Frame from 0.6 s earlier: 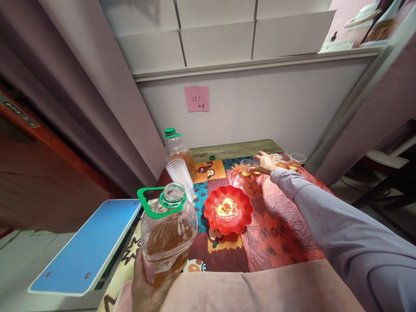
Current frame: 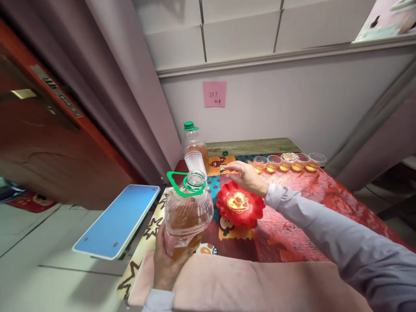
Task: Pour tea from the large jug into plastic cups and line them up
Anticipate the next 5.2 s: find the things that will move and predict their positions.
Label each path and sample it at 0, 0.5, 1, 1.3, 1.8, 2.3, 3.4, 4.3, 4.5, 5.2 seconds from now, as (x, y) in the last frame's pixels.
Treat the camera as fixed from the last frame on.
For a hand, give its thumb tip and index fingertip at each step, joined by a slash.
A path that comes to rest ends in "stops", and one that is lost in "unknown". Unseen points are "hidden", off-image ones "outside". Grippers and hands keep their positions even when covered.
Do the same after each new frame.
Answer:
clear plastic cup: hidden hidden (212, 174) (234, 185) (240, 193) stops
right hand: (227, 174)/(223, 170) (202, 193)/(200, 192) (206, 176)/(206, 177) (239, 189)/(241, 191) (246, 200)/(242, 192) (221, 215)/(216, 192) (229, 203)/(225, 185) (231, 196)/(221, 189) (230, 195)/(220, 193) (229, 197)/(222, 197)

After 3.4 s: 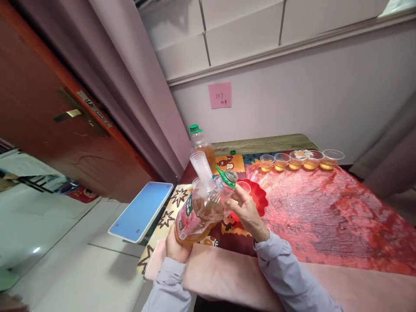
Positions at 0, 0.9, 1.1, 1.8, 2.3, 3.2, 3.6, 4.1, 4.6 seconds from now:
large open tea jug with green handle: (202, 211) (194, 213) stops
left hand: (180, 217)/(186, 210) (164, 218)/(171, 206) (165, 217)/(171, 206) (164, 216)/(169, 206) (161, 216)/(167, 207) stops
right hand: (224, 199)/(223, 183) (227, 193)/(221, 187) (228, 193)/(221, 191) (228, 194)/(223, 194) (228, 193)/(223, 193) (229, 191)/(225, 195) stops

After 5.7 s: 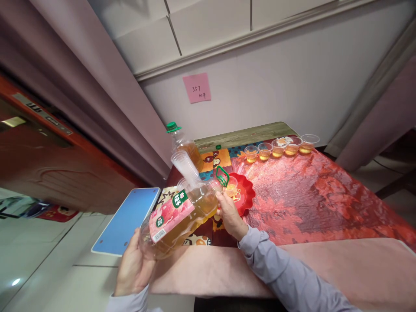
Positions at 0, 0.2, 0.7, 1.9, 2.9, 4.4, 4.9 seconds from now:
large open tea jug with green handle: (180, 218) (180, 218) (180, 218) (181, 218) (181, 218) (171, 218) (167, 219)
left hand: (143, 228)/(152, 217) (142, 228)/(151, 217) (143, 229)/(151, 217) (143, 228)/(150, 217) (144, 226)/(157, 214) (180, 245)/(162, 227) (179, 246)/(163, 229)

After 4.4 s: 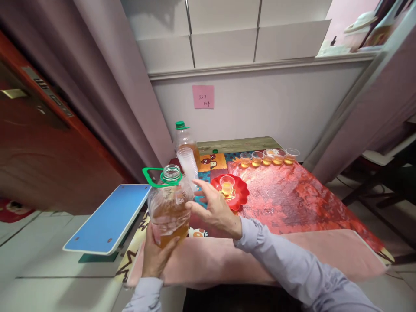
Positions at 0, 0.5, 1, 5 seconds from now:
clear plastic cup: (227, 185) (227, 185) (227, 185) (235, 162)
right hand: (183, 205)/(188, 181) (229, 185)/(233, 173) (223, 191)/(226, 179) (220, 190)/(228, 171)

